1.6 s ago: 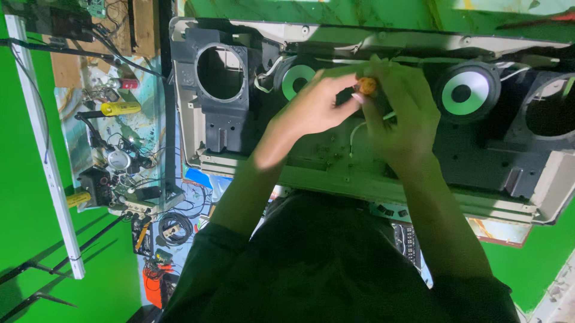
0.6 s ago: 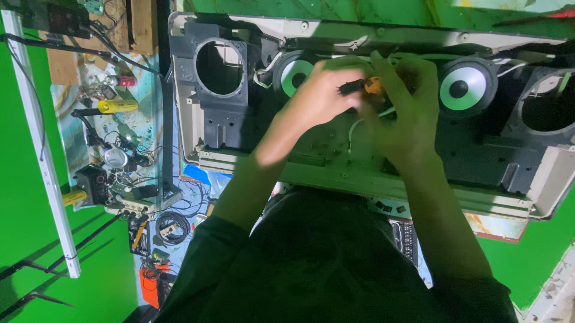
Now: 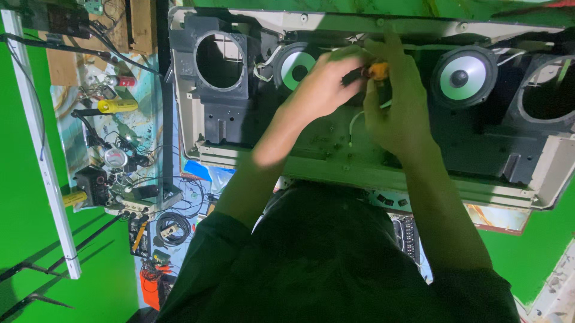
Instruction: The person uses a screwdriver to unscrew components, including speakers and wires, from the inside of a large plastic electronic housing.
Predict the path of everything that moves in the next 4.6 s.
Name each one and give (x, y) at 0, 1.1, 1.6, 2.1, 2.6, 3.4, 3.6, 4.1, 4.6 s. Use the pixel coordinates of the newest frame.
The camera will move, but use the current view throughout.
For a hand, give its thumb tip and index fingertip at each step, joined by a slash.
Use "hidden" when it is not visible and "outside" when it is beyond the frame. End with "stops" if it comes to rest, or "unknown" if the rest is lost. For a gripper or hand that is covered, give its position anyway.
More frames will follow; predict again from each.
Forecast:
orange and black screwdriver: (376, 71) (381, 80) (376, 78) (374, 84) (380, 85) (400, 80) (398, 81) (399, 83) (390, 83)
left hand: (356, 87)/(361, 68) (365, 90)/(366, 81) (361, 84)/(362, 61) (365, 87)/(360, 61) (341, 94)/(356, 59) (323, 70)/(325, 68) (324, 70)/(327, 67) (326, 70)/(326, 64) (320, 85)/(323, 69)
right hand: (372, 87)/(387, 39) (364, 83)/(389, 47) (362, 83)/(386, 64) (359, 90)/(379, 65) (364, 85)/(379, 55) (391, 79)/(403, 64) (386, 80)/(398, 67) (387, 81)/(395, 71) (379, 81)/(391, 72)

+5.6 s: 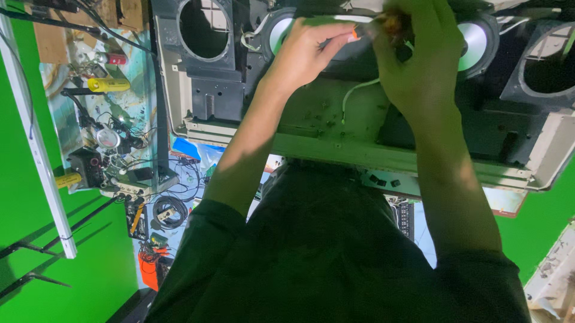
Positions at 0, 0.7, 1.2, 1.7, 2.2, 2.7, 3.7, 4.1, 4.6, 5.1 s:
orange and black screwdriver: (386, 25) (386, 26) (387, 27) (386, 29) (389, 27) (400, 47) (379, 119) (385, 123) (395, 120) (389, 115)
left hand: (348, 38)/(352, 28) (360, 39)/(364, 28) (360, 38)/(364, 27) (358, 38)/(363, 29) (363, 38)/(365, 29) (365, 57)/(372, 49) (316, 115)/(317, 103) (310, 111)/(317, 104) (312, 112)/(315, 98) (329, 116)/(333, 100)
right hand: (377, 31)/(391, 19) (378, 33)/(383, 21) (376, 32)/(382, 22) (373, 31)/(379, 20) (378, 31)/(384, 18) (387, 53)/(393, 42) (383, 116)/(388, 111) (391, 121)/(396, 117) (399, 121)/(403, 114) (392, 116)/(397, 110)

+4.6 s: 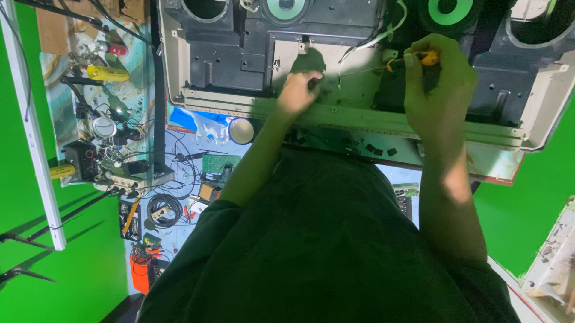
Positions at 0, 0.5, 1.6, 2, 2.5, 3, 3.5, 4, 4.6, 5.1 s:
orange and black screwdriver: (410, 59) (403, 58) outside outside outside (406, 3) (400, 11) (399, 17) (396, 13) (396, 12)
left hand: (319, 87)/(322, 74) (339, 82)/(342, 66) outside (326, 10)/outside outside outside (323, 1)/outside (322, 7)/outside (322, 12)/(325, 16) (325, 10)/(319, 20)
right hand: (414, 60)/(418, 52) (406, 58)/(411, 50) outside (420, 0)/outside (410, 3)/outside (403, 9)/outside (395, 18)/outside (397, 25)/(409, 2) (390, 24)/(403, 1) (392, 20)/outside

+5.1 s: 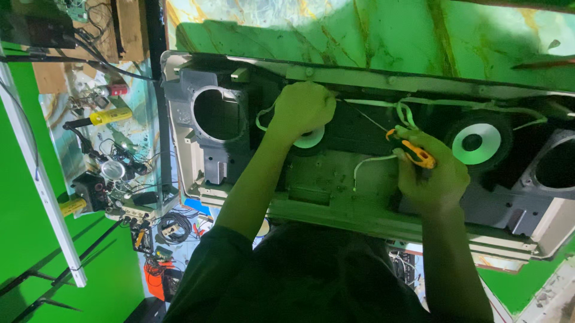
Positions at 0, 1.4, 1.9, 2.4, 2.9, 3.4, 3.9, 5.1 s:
orange and black screwdriver: (402, 144) (392, 131) (378, 107) (365, 111) (371, 100) (354, 115) (355, 109) (367, 97)
left hand: (330, 97)/(324, 101) (329, 102)/(335, 95) (348, 106)/(356, 101) (342, 113)/(356, 104) (350, 101)/(356, 97) (339, 122)/(346, 107) (346, 118)/(349, 93) (356, 112)/(355, 90)
right hand: (397, 148)/(413, 133) (383, 138)/(395, 115) (370, 120)/(376, 85) (354, 117)/(360, 95) (358, 107)/(385, 89) (347, 122)/(351, 95) (370, 101)/(371, 90) (367, 109)/(372, 69)

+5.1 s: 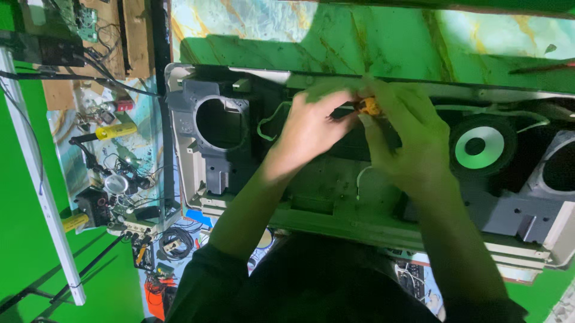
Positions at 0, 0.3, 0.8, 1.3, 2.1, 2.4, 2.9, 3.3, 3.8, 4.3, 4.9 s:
orange and black screwdriver: (367, 107) (370, 107) (374, 111) (359, 122) (365, 117) (364, 111) (367, 112) (364, 115) (390, 123) (379, 119) (374, 112)
left hand: (356, 121)/(356, 100) (347, 124)/(358, 108) (353, 120)/(361, 106) (347, 127)/(356, 110) (348, 125)/(356, 108) (348, 120)/(355, 108) (345, 123)/(352, 103) (360, 127)/(373, 100) (368, 125)/(379, 99) (364, 123)/(373, 92) (361, 123)/(373, 98)
right hand: (368, 119)/(371, 81) (364, 118)/(366, 92) (364, 120)/(383, 78) (361, 138)/(355, 99) (359, 132)/(374, 107) (369, 120)/(367, 100) (360, 132)/(373, 102) (365, 136)/(367, 109) (370, 122)/(392, 105) (368, 129)/(379, 101) (385, 120)/(378, 101)

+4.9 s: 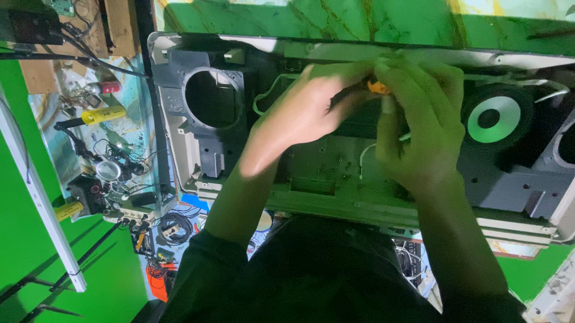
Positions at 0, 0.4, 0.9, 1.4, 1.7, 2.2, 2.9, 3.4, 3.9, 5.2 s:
orange and black screwdriver: (377, 86) (390, 90) (379, 93) (388, 94) (406, 95) (430, 97) (508, 188) outside (445, 258) outside
left hand: (362, 101)/(375, 73) (361, 98)/(376, 81) (362, 100)/(372, 64) (370, 100)/(376, 68) (366, 97)/(374, 67) (334, 71)/(344, 54) (369, 119)/(369, 86) (370, 159)/(373, 148) (343, 166)/(342, 170) (308, 197)/(307, 186)
right hand: (390, 95)/(384, 71) (385, 97)/(387, 73) (365, 104)/(403, 81) (373, 101)/(404, 58) (387, 97)/(416, 69) (423, 100)/(454, 75) (516, 193)/(568, 190) outside (440, 253)/(464, 251) outside

